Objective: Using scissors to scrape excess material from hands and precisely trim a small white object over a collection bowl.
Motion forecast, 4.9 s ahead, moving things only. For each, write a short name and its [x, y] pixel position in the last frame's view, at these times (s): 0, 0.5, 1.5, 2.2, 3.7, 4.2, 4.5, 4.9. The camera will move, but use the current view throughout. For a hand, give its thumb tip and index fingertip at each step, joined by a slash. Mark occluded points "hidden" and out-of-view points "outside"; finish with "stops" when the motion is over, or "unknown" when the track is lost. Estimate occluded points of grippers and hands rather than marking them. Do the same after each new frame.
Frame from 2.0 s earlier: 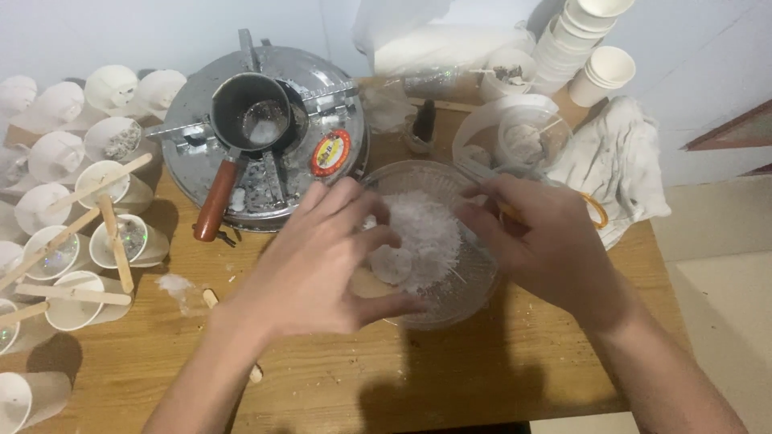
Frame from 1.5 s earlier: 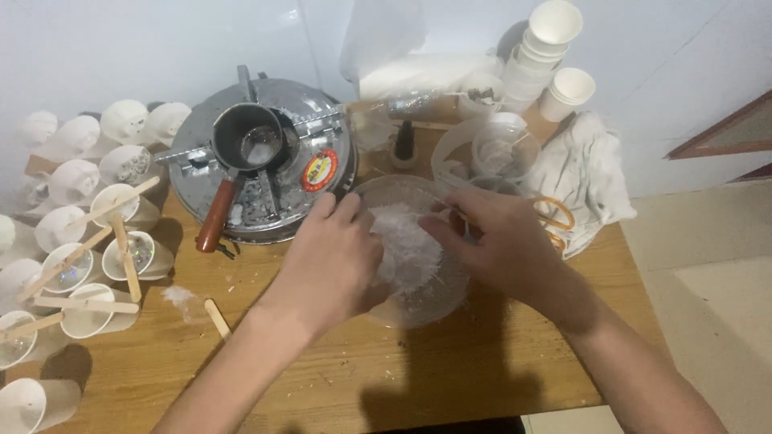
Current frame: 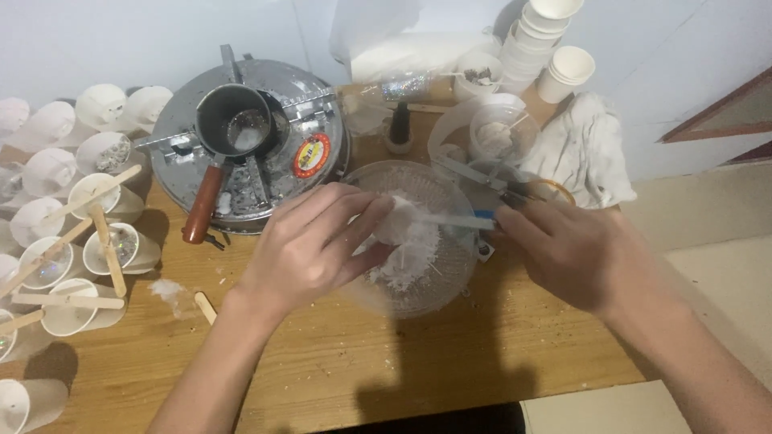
knife with yellow-orange handle: hidden [506, 193] [430, 173] [417, 186] [400, 222] stops
round white wax disc: [396, 222] [396, 219] [407, 208] [396, 218] [375, 231] stops
left hand: [399, 234]/[385, 203] [401, 236]/[382, 201] [409, 232]/[411, 207] [394, 236]/[374, 252] [383, 233]/[356, 259] [371, 231]/[354, 258] [368, 233]/[356, 256] [382, 236]/[364, 253]
right hand: [508, 228]/[504, 220] [495, 228]/[493, 220] [420, 211]/[428, 195] [418, 216]/[419, 201] [418, 234]/[452, 249] [422, 223]/[450, 248] [426, 221]/[449, 249] [420, 222]/[449, 244]

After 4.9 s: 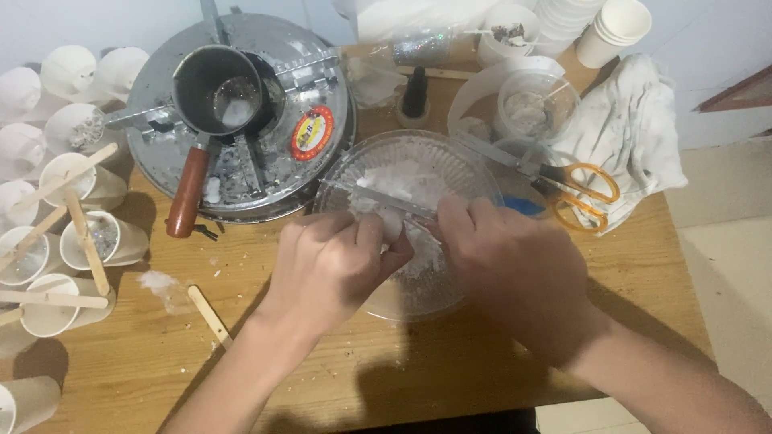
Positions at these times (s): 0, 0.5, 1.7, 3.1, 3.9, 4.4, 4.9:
knife with yellow-orange handle: [416, 211] hidden [413, 137] [406, 234] [408, 222] [401, 230] [397, 216]
round white wax disc: [386, 224] [389, 226] [400, 176] [398, 199] [403, 205] [399, 205] [396, 203]
left hand: [393, 227]/[372, 248] [408, 226]/[360, 249] [392, 124]/[440, 114] [372, 138]/[387, 231] [381, 165]/[424, 191] [380, 165]/[393, 220] [384, 172]/[398, 218]
right hand: [438, 211]/[471, 238] [453, 204]/[483, 218] [394, 221]/[399, 136] [433, 243]/[415, 143] [419, 242]/[398, 174] [418, 244]/[394, 169] [424, 234]/[396, 174]

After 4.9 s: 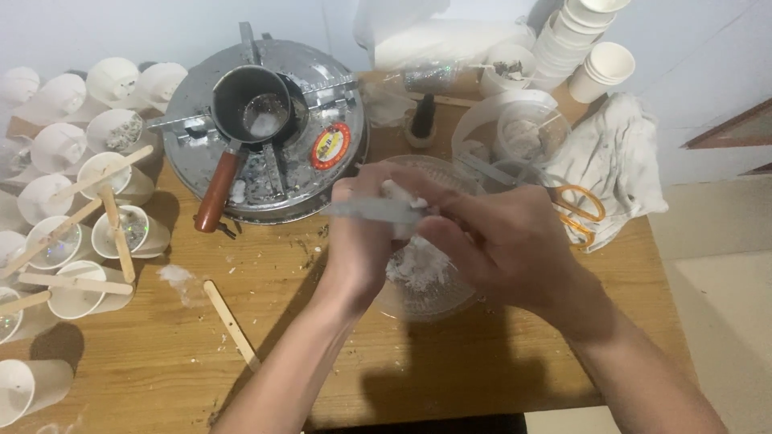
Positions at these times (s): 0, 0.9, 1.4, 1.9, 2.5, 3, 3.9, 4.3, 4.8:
knife with yellow-orange handle: [403, 213] [404, 219] [397, 199] [403, 214] [399, 218] [390, 184] [392, 196] [396, 179] [399, 203]
left hand: [392, 178]/[403, 217] [396, 206]/[420, 203] [392, 199]/[406, 220] [383, 178]/[411, 207] [379, 168]/[375, 206] [375, 175]/[376, 214] [388, 206]/[372, 212] [378, 177]/[378, 232] [393, 204]/[391, 213]
right hand: [425, 230]/[404, 178] [428, 226]/[403, 175] [426, 215]/[423, 199] [417, 232]/[399, 179] [422, 225]/[402, 205] [419, 204]/[417, 209] [413, 216]/[399, 173] [430, 191]/[458, 235] [425, 218]/[400, 179]

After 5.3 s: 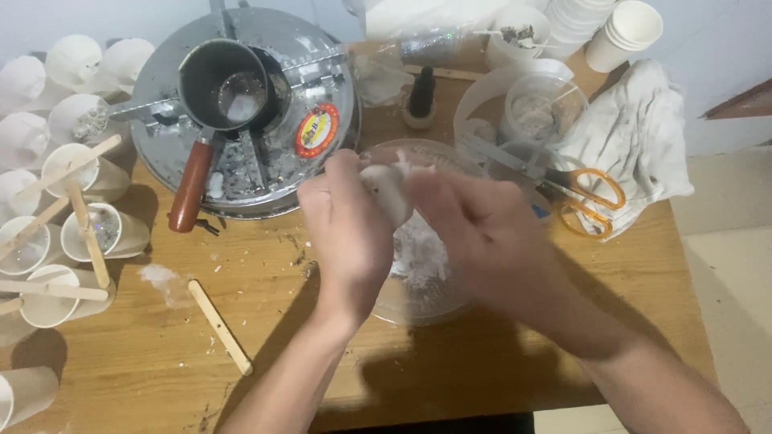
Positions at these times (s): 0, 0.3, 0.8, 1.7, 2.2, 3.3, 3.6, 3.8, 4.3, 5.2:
knife with yellow-orange handle: [394, 194] [396, 195] [386, 164] [388, 162] [384, 182] [394, 166] [407, 200] [393, 205] [412, 166] [409, 163]
round white wax disc: [386, 197] [386, 194] [386, 195] [393, 202] [389, 199] [390, 199] [379, 195] [379, 196] [394, 204] [403, 201]
left hand: [361, 166]/[364, 221] [361, 157]/[381, 198] [354, 161]/[364, 216] [360, 167]/[371, 233] [340, 158]/[370, 210] [350, 164]/[377, 235] [350, 161]/[381, 202] [363, 177]/[380, 174] [352, 164]/[372, 221] [364, 166]/[386, 233]
right hand: [419, 178]/[456, 234] [429, 199]/[440, 215] [413, 187]/[385, 162] [426, 183]/[454, 236] [413, 210]/[386, 165] [418, 184]/[395, 186] [437, 202]/[441, 218] [424, 219]/[386, 159] [432, 171]/[469, 232] [426, 174]/[412, 192]

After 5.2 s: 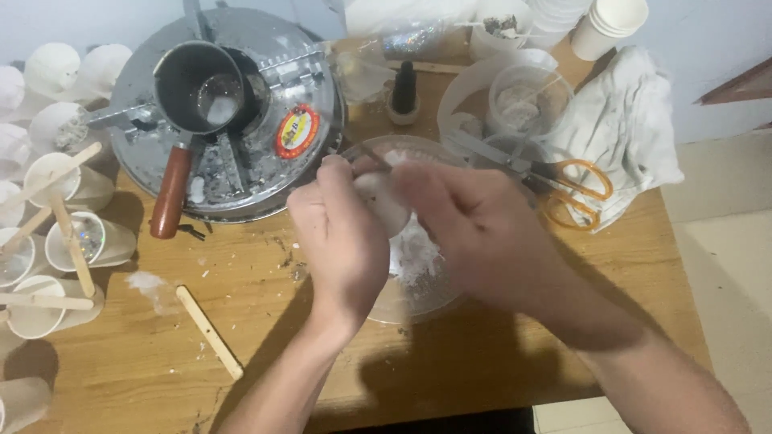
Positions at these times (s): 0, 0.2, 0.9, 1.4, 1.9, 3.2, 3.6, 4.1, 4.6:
knife with yellow-orange handle: [384, 164] [384, 188] [368, 174] [370, 202] [372, 179] [384, 204] [384, 180] [379, 192] [407, 174]
round white wax disc: [380, 203] [359, 205] [359, 196] [360, 191] [369, 200] [377, 202] [376, 203] [376, 199] [366, 208]
left hand: [340, 168]/[363, 235] [333, 162]/[369, 215] [300, 160]/[356, 228] [320, 152]/[333, 203] [340, 169]/[351, 222] [349, 170]/[349, 220] [343, 173]/[352, 232] [343, 179]/[355, 205] [327, 165]/[358, 244]
right hand: [399, 174]/[389, 192] [411, 189]/[424, 207] [389, 187]/[383, 197] [404, 215]/[393, 172] [403, 193]/[398, 185] [415, 214]/[388, 212] [408, 193]/[424, 229] [407, 206]/[367, 169] [424, 165]/[464, 229]

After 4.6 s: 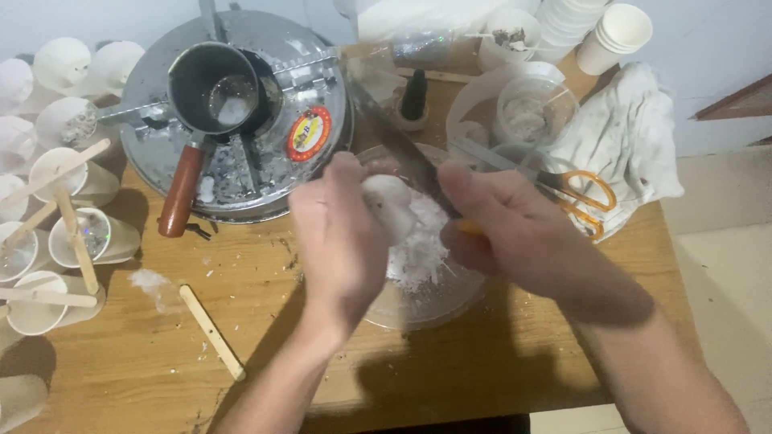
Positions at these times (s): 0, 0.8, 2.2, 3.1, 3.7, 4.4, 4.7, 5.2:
knife with yellow-orange handle: [425, 176] [438, 150] [473, 119] [415, 215] [422, 208] [395, 213] [389, 214] [373, 202]
white wax piece with wick: hidden hidden [428, 164] [400, 211] [428, 197] [397, 183] [395, 186] [388, 194]
left hand: [349, 164]/[378, 243] [406, 254]/[403, 256] [401, 141]/[418, 146] [363, 192]/[426, 224] [411, 132]/[413, 206] [368, 138]/[394, 212] [365, 146]/[387, 219] [358, 182]/[385, 226]
right hand: [442, 168]/[479, 232] [457, 151]/[496, 208] [465, 153]/[448, 176] [399, 229]/[418, 247] [419, 226]/[463, 248] [409, 229]/[404, 141] [410, 228]/[397, 145] [400, 221]/[379, 169]

